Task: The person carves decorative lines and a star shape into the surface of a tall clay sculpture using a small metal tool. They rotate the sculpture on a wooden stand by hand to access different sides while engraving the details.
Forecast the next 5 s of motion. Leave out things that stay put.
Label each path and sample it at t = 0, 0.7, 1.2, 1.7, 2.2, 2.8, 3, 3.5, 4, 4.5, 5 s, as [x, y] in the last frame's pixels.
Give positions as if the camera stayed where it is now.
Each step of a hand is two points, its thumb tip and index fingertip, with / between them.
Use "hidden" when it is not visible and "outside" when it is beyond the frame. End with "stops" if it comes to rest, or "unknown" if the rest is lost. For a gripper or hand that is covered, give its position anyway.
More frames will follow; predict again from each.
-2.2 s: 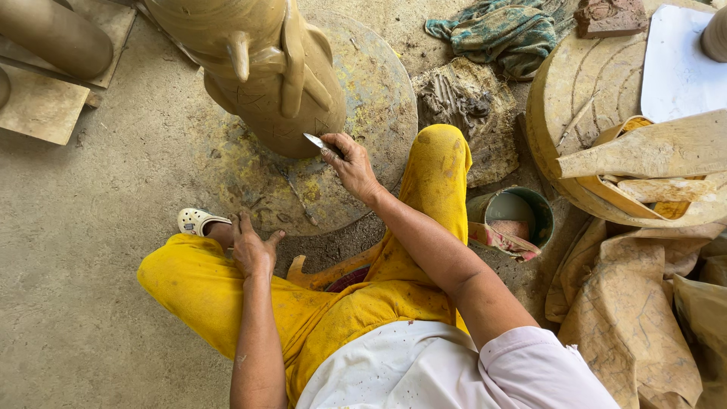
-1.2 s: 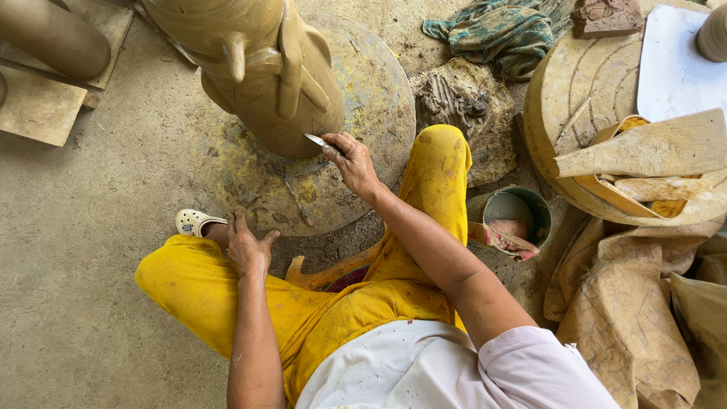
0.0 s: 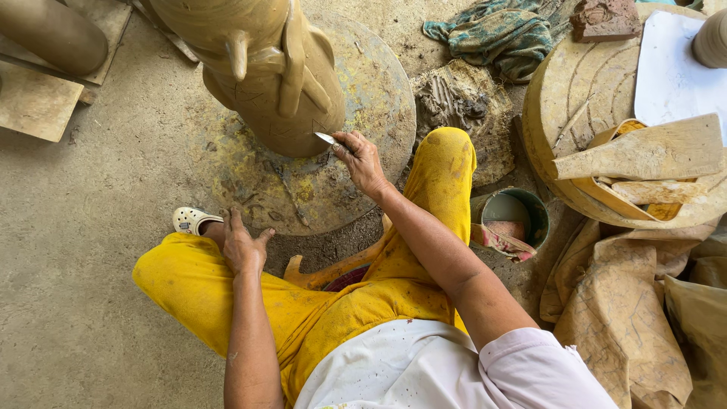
small metal carving knife: [333, 141] [340, 139] [342, 146] [330, 164] [330, 148] [331, 147] [330, 143] [340, 145] [353, 132] [340, 129] [340, 135]
right hand: [332, 150]/[332, 136] [338, 146]/[338, 135] [341, 156]/[346, 149] [336, 157]/[328, 144] [342, 145]/[331, 118] [346, 142]/[333, 117] [346, 141]/[335, 115] [346, 144]/[347, 127] [352, 140]/[345, 140] [343, 140]/[336, 139] [343, 141]/[343, 123]

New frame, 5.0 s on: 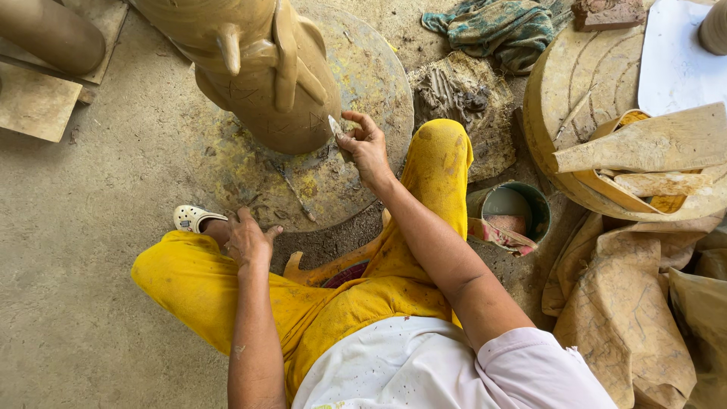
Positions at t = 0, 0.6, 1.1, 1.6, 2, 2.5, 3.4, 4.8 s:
small metal carving knife: [338, 133] [333, 126] [332, 125] [331, 124] [333, 123] [332, 125] [333, 125] [367, 130]
left hand: [280, 229]/[246, 213] [283, 230]/[245, 214] [282, 230]/[245, 212] [282, 230]/[246, 213] [283, 230]/[246, 212] [283, 230]/[246, 214] [283, 230]/[245, 214] [272, 231]/[222, 215]
right hand: [342, 139]/[341, 121] [335, 134]/[333, 116] [334, 135]/[332, 116] [334, 135]/[333, 114] [333, 133]/[332, 114] [333, 133]/[331, 115] [337, 130]/[332, 115] [366, 133]/[367, 119]

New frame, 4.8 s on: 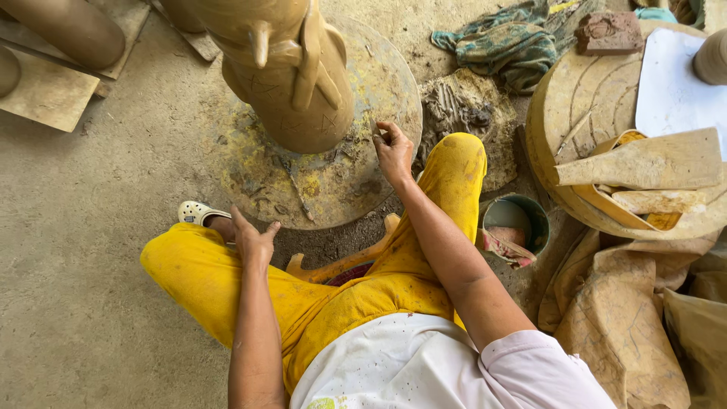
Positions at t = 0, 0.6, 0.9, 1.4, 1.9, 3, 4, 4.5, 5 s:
small metal carving knife: [377, 133] [372, 140] [372, 138] [371, 140] [373, 142] [373, 134] [328, 209] [369, 132] [344, 138]
tall clay sculpture: [282, 65] [282, 65] [282, 65] [273, 49] [273, 48] [274, 54] [272, 66] stops
left hand: [278, 226]/[230, 208] [243, 213]/[247, 212] [259, 210]/[254, 224] [275, 210]/[276, 216] [274, 213]/[256, 219] [279, 213]/[256, 217] [321, 211]/[317, 215] [273, 206]/[234, 214] [272, 210]/[239, 211]
right hand: [376, 136]/[377, 123] [371, 145]/[373, 132] [372, 145]/[374, 133] [371, 144]/[370, 134] [370, 146]/[371, 134] [377, 144]/[373, 140] [336, 209]/[329, 206] [372, 142]/[363, 139] [349, 150]/[344, 157]

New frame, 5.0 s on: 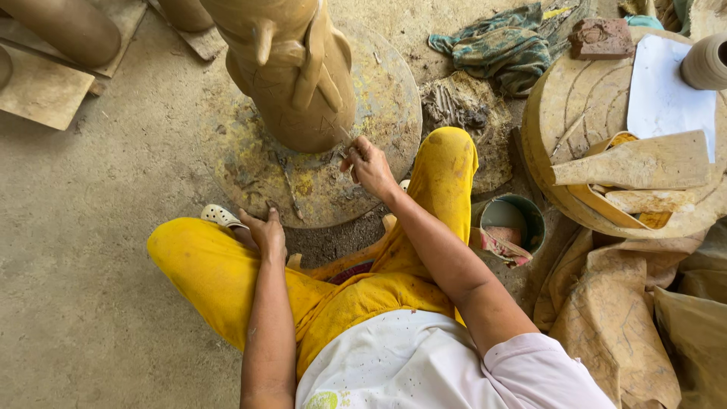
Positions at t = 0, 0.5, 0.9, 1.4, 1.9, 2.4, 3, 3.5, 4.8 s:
small metal carving knife: [348, 139] [349, 157] [346, 146] [352, 148] [355, 141] [348, 134] [351, 130] stops
left hand: [273, 211]/[239, 211] [260, 205]/[263, 210] [272, 214]/[240, 213] stops
right hand: [352, 151]/[348, 158] [354, 158]/[352, 161] [354, 154]/[346, 154] [359, 153]/[352, 149] [354, 139]/[354, 150] [354, 139]/[354, 149] [356, 134]/[352, 144] stops

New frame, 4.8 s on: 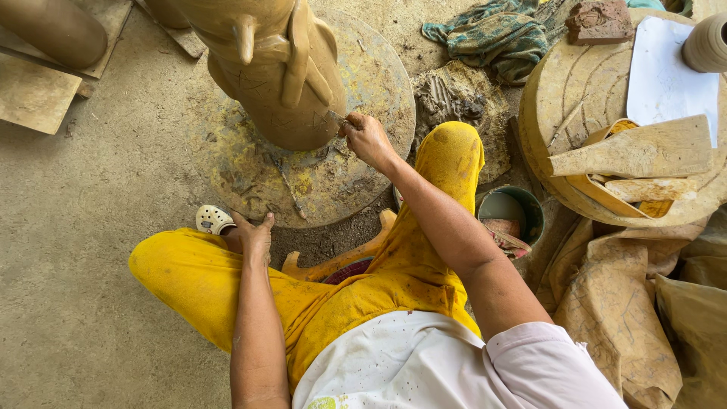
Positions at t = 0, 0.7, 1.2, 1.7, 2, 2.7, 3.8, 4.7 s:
small metal carving knife: [340, 118] [339, 119] [338, 118] [338, 119] [334, 121] [335, 122] [343, 123] [333, 135]
left hand: [273, 216]/[230, 210] [274, 217]/[231, 211] [274, 217]/[230, 212] [277, 218]/[231, 212] [278, 220]/[232, 215] [279, 205]/[224, 201] [328, 147]/[258, 124] [328, 145]/[258, 127]
right hand: [344, 122]/[342, 134] [345, 122]/[342, 135] [346, 122]/[342, 135] [346, 125]/[344, 136] [343, 122]/[342, 134] [341, 124]/[337, 134] [351, 143]/[348, 140] [334, 138]/[336, 148]

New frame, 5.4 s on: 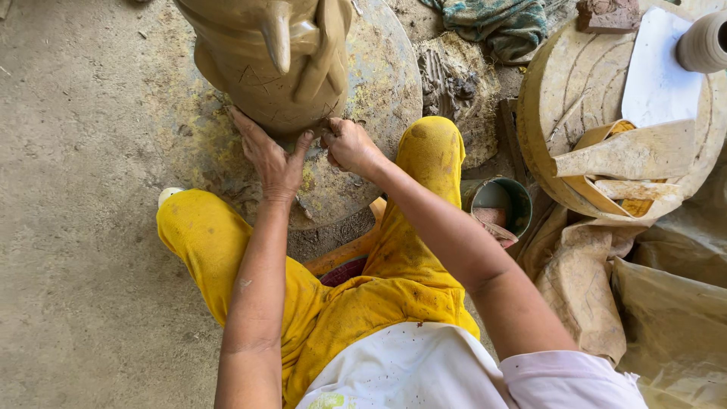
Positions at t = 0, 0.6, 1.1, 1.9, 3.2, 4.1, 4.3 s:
small metal carving knife: [326, 128] [323, 128] [323, 150] [346, 140] [341, 144] stops
left hand: [311, 132]/[233, 107] [317, 124]/[232, 106] [316, 123]/[231, 105] [230, 170]/[213, 159] [225, 175]/[217, 181] [226, 181]/[207, 170] [226, 181]/[206, 171]
right hand: [322, 134]/[326, 146] [321, 135]/[326, 145] [328, 159]/[329, 171] [347, 150]/[345, 162] [344, 155]/[340, 165] stops

